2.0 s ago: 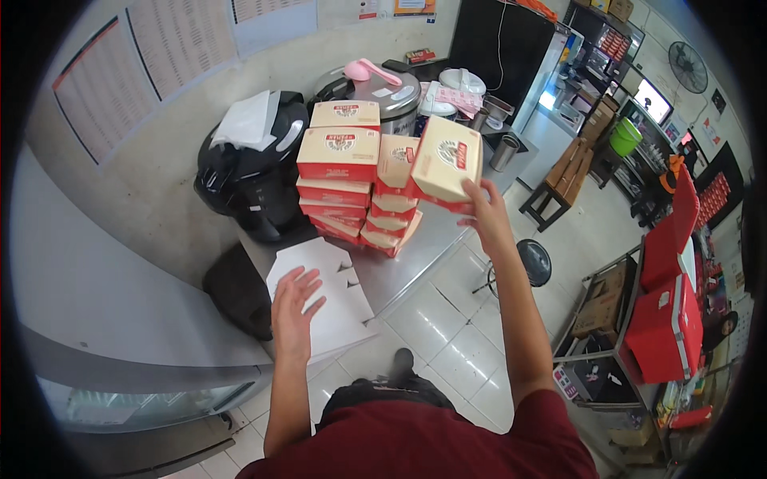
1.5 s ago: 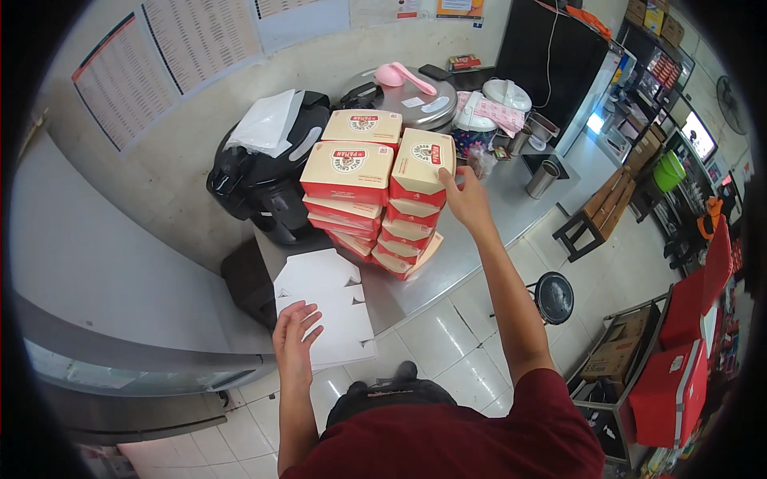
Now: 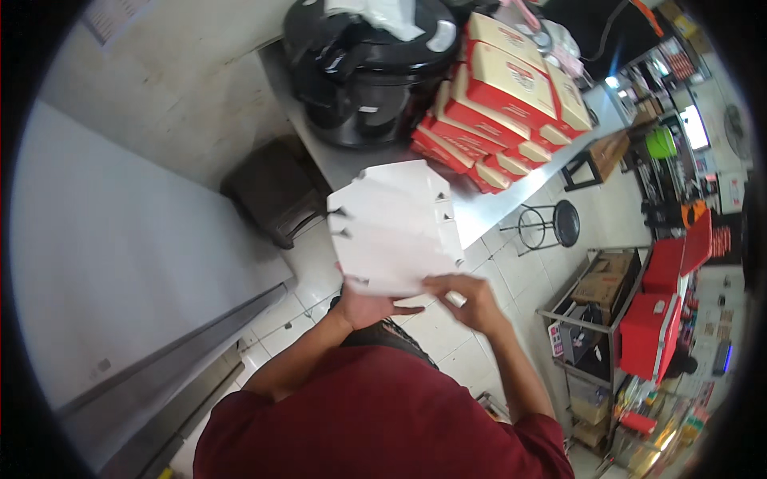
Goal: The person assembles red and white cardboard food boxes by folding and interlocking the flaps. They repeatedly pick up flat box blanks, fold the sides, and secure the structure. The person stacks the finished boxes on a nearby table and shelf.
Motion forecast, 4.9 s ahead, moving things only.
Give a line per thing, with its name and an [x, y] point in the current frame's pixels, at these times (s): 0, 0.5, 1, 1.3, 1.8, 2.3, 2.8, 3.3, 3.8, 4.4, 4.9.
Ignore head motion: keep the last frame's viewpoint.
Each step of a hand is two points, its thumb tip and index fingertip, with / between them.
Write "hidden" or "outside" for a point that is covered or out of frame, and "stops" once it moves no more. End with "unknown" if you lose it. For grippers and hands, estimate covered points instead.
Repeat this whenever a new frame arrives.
red and cream foldable food box: [393, 230] [478, 314] [477, 361] [514, 379] [470, 434] [474, 439] [487, 451] [487, 464] [478, 459] [448, 478] [474, 469]
left hand: [342, 256]/[412, 261] [429, 349]/[441, 333] [451, 337]/[463, 327] [445, 366]/[467, 355] [446, 425]/[462, 404] [441, 430]/[472, 429] [447, 452]/[478, 430] [450, 453]/[480, 411] [454, 459]/[488, 441] [458, 468]/[483, 455] [470, 450]/[487, 440]
right hand: [436, 300]/[429, 286] [437, 329]/[440, 322] [467, 361]/[475, 348] [462, 392]/[479, 377] [459, 427]/[462, 429] [496, 448]/[493, 425] [493, 433]/[501, 429] [456, 434]/[480, 424] [485, 465]/[485, 429] [470, 457]/[483, 449] [465, 460]/[484, 448]

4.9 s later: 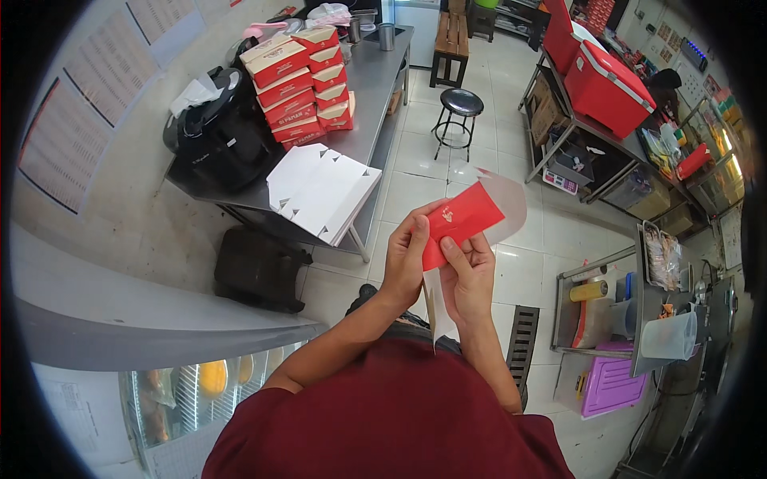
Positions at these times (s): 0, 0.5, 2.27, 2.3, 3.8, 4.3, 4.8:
red and cream foldable food box: [461, 234] [454, 216] [435, 234] [433, 231] [430, 284] [427, 308] [423, 314]
left hand: [423, 216]/[446, 205] [421, 227]/[425, 203] [423, 236]/[405, 197] [412, 230]/[394, 195] [394, 270]/[392, 262] [398, 284]/[390, 300] [398, 289]/[387, 305]
right hand: [448, 240]/[454, 214] [441, 239]/[447, 236] [460, 249]/[459, 236] [456, 265]/[455, 247] [455, 283]/[470, 268] [452, 300]/[462, 319] [456, 302]/[458, 325]

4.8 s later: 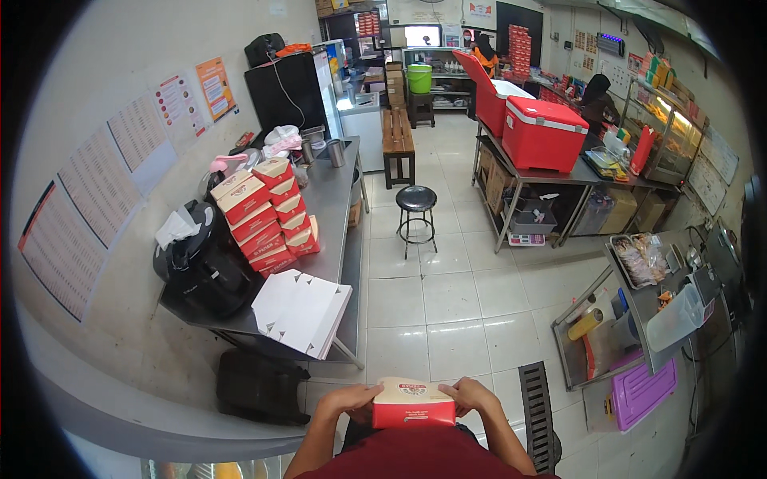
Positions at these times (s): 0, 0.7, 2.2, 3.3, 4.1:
red and cream foldable food box: [413, 401] [405, 391] [331, 328] [332, 211] [264, 161]
left hand: [384, 386]/[379, 401] [364, 381]/[360, 354] [304, 309]/[310, 312] [303, 224]/[313, 223] [306, 269]/[329, 267]
right hand: [440, 384]/[450, 403] [451, 383]/[457, 361] [360, 299]/[363, 305] [357, 200]/[340, 181] [278, 179]/[264, 162]

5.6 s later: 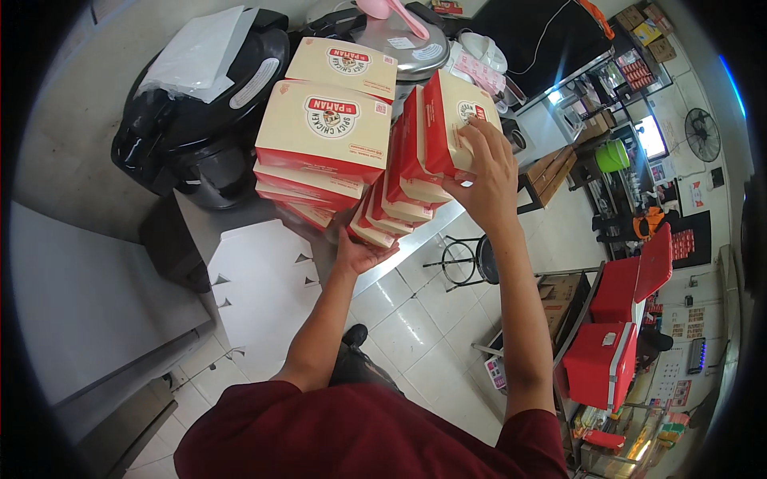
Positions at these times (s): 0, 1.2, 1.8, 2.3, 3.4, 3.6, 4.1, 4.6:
red and cream food box: [415, 150] [415, 150] [414, 126] [414, 128] [413, 130] [412, 137] [415, 132] [426, 126]
red and cream foldable food box: [461, 123] [457, 118] [459, 124] [460, 132] [459, 125] [459, 130] [463, 129] [477, 124]
stack of red and cream food boxes: [393, 206] [393, 200] [385, 203] [386, 204] [382, 207] [376, 209] [388, 202] [399, 192]
left hand: [344, 217]/[382, 218] [348, 228]/[371, 246] [394, 159]/[456, 167] [398, 142]/[445, 126] [388, 166]/[450, 152] [388, 187]/[449, 194] [346, 219]/[382, 227] [353, 204]/[387, 210]
right hand: [450, 180]/[463, 133] [459, 165]/[469, 118] [462, 176]/[473, 129] [458, 183]/[469, 137] [416, 164]/[469, 139] [416, 167]/[469, 143] [421, 167]/[473, 143] [429, 158]/[484, 136]

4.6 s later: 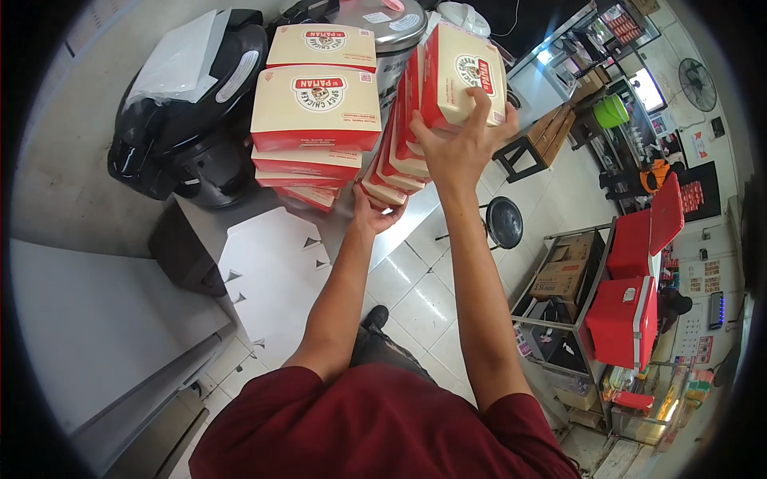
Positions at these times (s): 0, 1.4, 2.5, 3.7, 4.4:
red and cream food box: [416, 93] [599, 226] [625, 104] [640, 84] [614, 37]
red and cream foldable food box: [464, 79] [641, 239] [654, 118] [648, 86] [627, 43]
stack of red and cream food boxes: [398, 162] [571, 242] [619, 127] [631, 83] [612, 45]
left hand: [355, 182]/[390, 184] [508, 232]/[522, 256] [590, 131]/[593, 139] [613, 83]/[616, 91] [596, 45]/[597, 49]
right hand: [421, 120]/[472, 90] [615, 253]/[644, 256] [646, 128]/[656, 125] [644, 85]/[651, 87] [623, 45]/[629, 46]

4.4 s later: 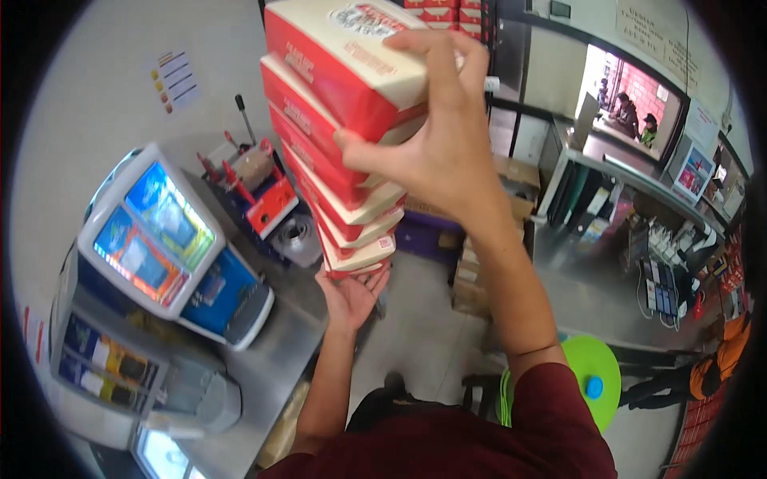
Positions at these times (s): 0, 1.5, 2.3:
stack of red and cream food boxes: [350, 198] [364, 15] [380, 7]
left hand: [323, 262]/[366, 248] [367, 39]/[337, 43] [393, 40]/[360, 16]
right hand: [356, 134]/[403, 38] outside outside

